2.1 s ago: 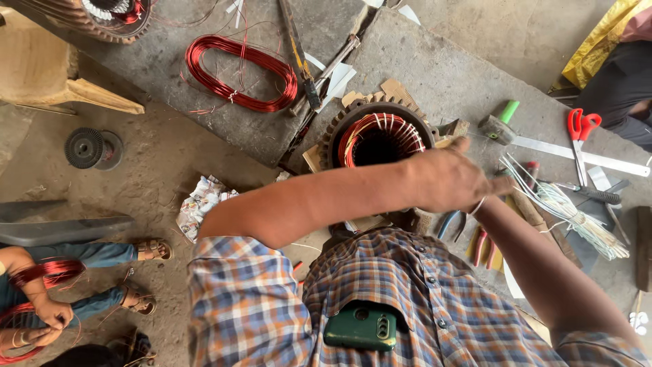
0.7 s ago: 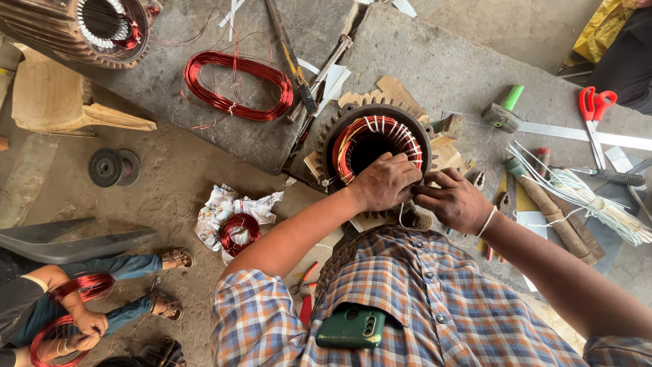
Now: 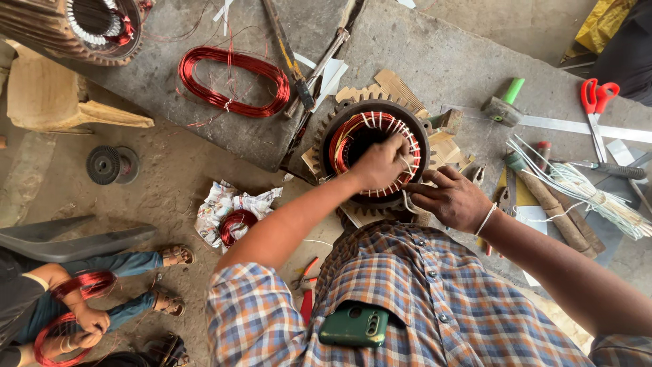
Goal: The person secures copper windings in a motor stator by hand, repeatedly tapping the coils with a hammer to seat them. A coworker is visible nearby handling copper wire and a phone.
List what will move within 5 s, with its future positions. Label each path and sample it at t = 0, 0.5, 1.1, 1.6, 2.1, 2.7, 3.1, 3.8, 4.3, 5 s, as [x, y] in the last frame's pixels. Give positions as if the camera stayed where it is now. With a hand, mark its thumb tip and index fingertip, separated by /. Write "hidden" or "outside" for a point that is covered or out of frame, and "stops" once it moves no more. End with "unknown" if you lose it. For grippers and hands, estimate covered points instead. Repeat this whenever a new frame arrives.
green-handled hammer: [505, 106] [505, 106] [505, 106] [505, 106] [505, 106] [505, 106] [505, 106] [505, 106] [505, 107] [452, 176]
white lacing string: [406, 196] [386, 154] [418, 177] [446, 197] [435, 201] [395, 160] [402, 158] [416, 154] [419, 151] [425, 138]
left hand: [407, 146]/[399, 141] [371, 121]/[376, 107] [482, 182]/[526, 153] [404, 167]/[401, 162] [405, 173]/[406, 167] [386, 152]/[388, 103] [461, 145]/[484, 115] [397, 167]/[397, 168] [396, 159]/[402, 153] [398, 142]/[406, 139]
right hand: [425, 206]/[411, 197] [423, 203]/[413, 193] [421, 167]/[414, 156] [425, 193]/[412, 183] [430, 199]/[416, 191] [432, 200]/[417, 189] [405, 162]/[408, 161] [534, 98]/[507, 84] [508, 112]/[519, 106] [461, 193]/[459, 187]

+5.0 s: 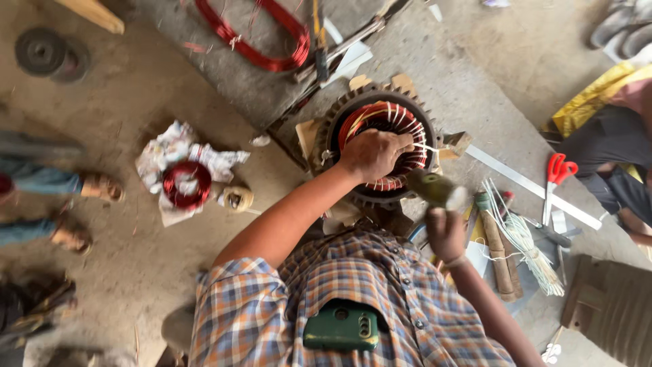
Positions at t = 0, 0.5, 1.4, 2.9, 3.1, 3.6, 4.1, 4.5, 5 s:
green-handled hammer: [437, 194] [429, 145] [409, 150] [500, 150] [482, 155] stops
motor stator with laced copper windings: [379, 144] [379, 144] [379, 144] [379, 144] [379, 144] [379, 144] [385, 127] [384, 117] [385, 116]
white lacing string: [426, 150] [433, 176] hidden [402, 181] [392, 182] [391, 190] [361, 136] [358, 153] [355, 178]
small wooden block: [455, 144] [455, 144] [455, 144] [455, 144] [455, 144] [451, 146] [387, 198] hidden hidden
left hand: [400, 145]/[408, 145] [459, 209]/[458, 205] [475, 223]/[481, 208] [372, 158]/[379, 158] [363, 162]/[367, 160] [354, 184]/[356, 181] [385, 106]/[387, 108] [339, 193]/[335, 196] [339, 157]/[351, 152]
right hand: [437, 212]/[436, 207] [453, 168]/[452, 149] [424, 173]/[441, 167] [490, 159]/[508, 150] [474, 166]/[502, 147] [469, 147]/[447, 150] [397, 217]/[396, 208] [358, 166]/[362, 146] [361, 168]/[366, 164]

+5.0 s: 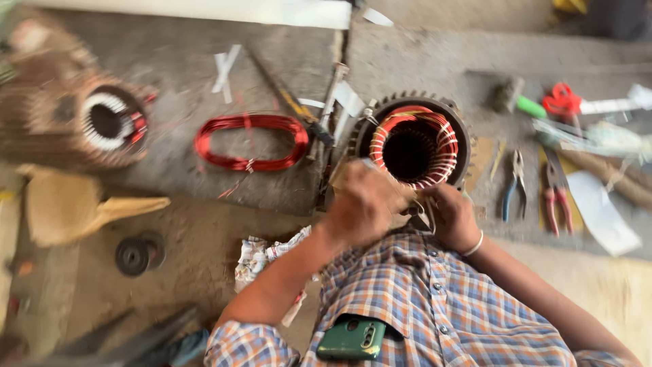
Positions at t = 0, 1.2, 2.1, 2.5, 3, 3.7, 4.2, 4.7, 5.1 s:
white lacing string: [424, 214] [409, 201] [412, 229] [413, 243] [414, 246] [416, 246] [424, 160] [466, 198] [458, 166]
left hand: [400, 211]/[407, 200] [411, 198]/[430, 187] [453, 194]/[469, 211] [430, 187]/[431, 179] [417, 196]/[420, 194] [417, 201]/[440, 189] [441, 139]/[468, 115] [430, 189]/[434, 186] [420, 174]/[416, 173]
right hand: [421, 197]/[422, 192] [417, 242]/[409, 220] [432, 213]/[435, 200] [426, 232]/[421, 226] [430, 234]/[421, 223] [423, 233]/[417, 218] [417, 226]/[425, 209] [458, 197]/[450, 194] [519, 123]/[536, 104]

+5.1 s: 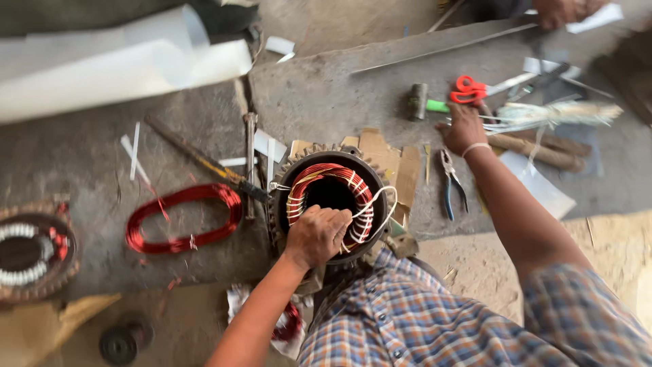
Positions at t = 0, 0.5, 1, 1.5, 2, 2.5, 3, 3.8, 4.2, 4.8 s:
green-handled hammer: [425, 103] [436, 107] [411, 256] [461, 317] [421, 239] [393, 205] [432, 139] [362, 203] [384, 196] [434, 274]
white lacing string: [381, 200] [387, 198] [401, 189] [406, 189] [394, 182] [391, 236] [400, 236] [397, 244] [396, 239] [392, 236]
left hand: [349, 219]/[345, 218] [353, 218]/[354, 205] [352, 190]/[352, 190] [357, 190]/[355, 191] [357, 174]/[352, 179] [392, 266]/[397, 258] [393, 268]/[398, 246] [389, 271]/[399, 247] [386, 268]/[398, 245] [384, 260]/[395, 241]
right hand: [434, 122]/[443, 99] [436, 120]/[448, 111] [413, 273]/[409, 272] [417, 281]/[411, 279] [406, 238]/[409, 238] [417, 219]/[426, 215] [407, 181]/[409, 186] [381, 218]/[406, 216] [398, 261]/[405, 226] [416, 262]/[405, 254]

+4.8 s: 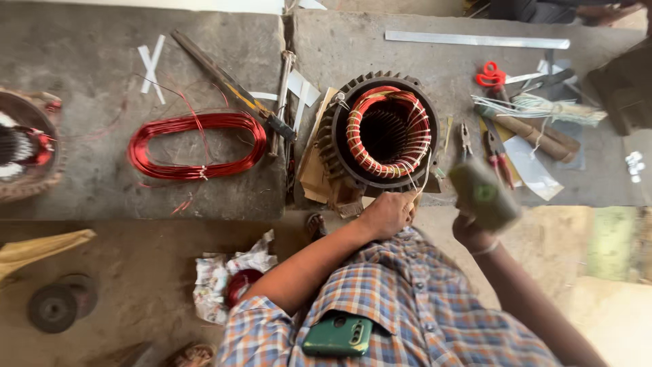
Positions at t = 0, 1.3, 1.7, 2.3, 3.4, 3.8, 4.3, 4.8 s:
green-handled hammer: [484, 197] [455, 118] stops
white lacing string: [421, 183] hidden [402, 170] hidden [433, 174] [439, 188] [427, 192] [395, 137]
left hand: [411, 205]/[422, 189] [438, 197]/[440, 190] [392, 164]/[393, 162] [412, 165]/[415, 155] [513, 198]/[534, 192] [390, 157]/[394, 152] [398, 159]/[403, 148] [390, 109]/[406, 80]
right hand: [459, 192]/[450, 184] [422, 192]/[412, 185] [419, 192]/[413, 187] [417, 190]/[409, 183] [412, 171]/[409, 160] [422, 170]/[422, 165] [417, 182]/[413, 174] [417, 188]/[411, 176]

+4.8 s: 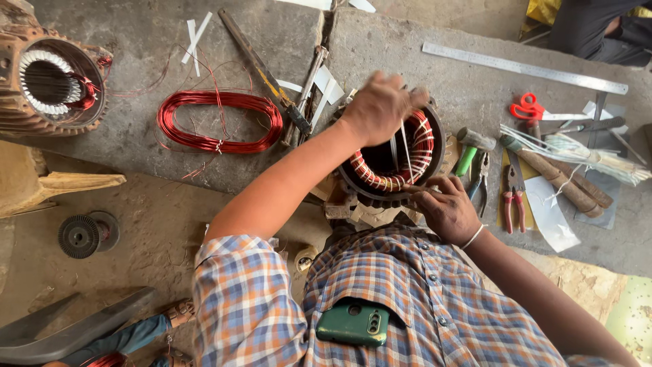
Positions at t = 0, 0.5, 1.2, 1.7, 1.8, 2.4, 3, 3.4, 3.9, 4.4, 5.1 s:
green-handled hammer: [474, 145] [474, 145] [472, 147] [496, 141] [501, 156] [485, 222] [511, 154] [457, 144] [429, 155] [422, 157] [458, 179]
white lacing string: [402, 151] [415, 151] [433, 151] [429, 150] [430, 150] [442, 152] [428, 177] [438, 189] [454, 206] [460, 208] [444, 198]
left hand: [405, 122]/[427, 96] [439, 122]/[463, 109] [398, 146]/[392, 144] [381, 142]/[372, 149] [385, 141]/[378, 148] [400, 140]/[394, 149] [431, 208]/[422, 213] [440, 225]/[440, 224] [446, 240]/[446, 242] [453, 237]/[452, 240] [447, 230]/[441, 224]
right hand: [413, 206]/[409, 193] [415, 182]/[424, 160] [463, 142]/[491, 132] [488, 150]/[494, 148] [488, 170]/[486, 173] [450, 215]/[451, 193] [490, 180]/[486, 161] [464, 152]/[458, 143] [437, 176]/[454, 162] [425, 166]/[445, 161] [460, 192]/[457, 185]

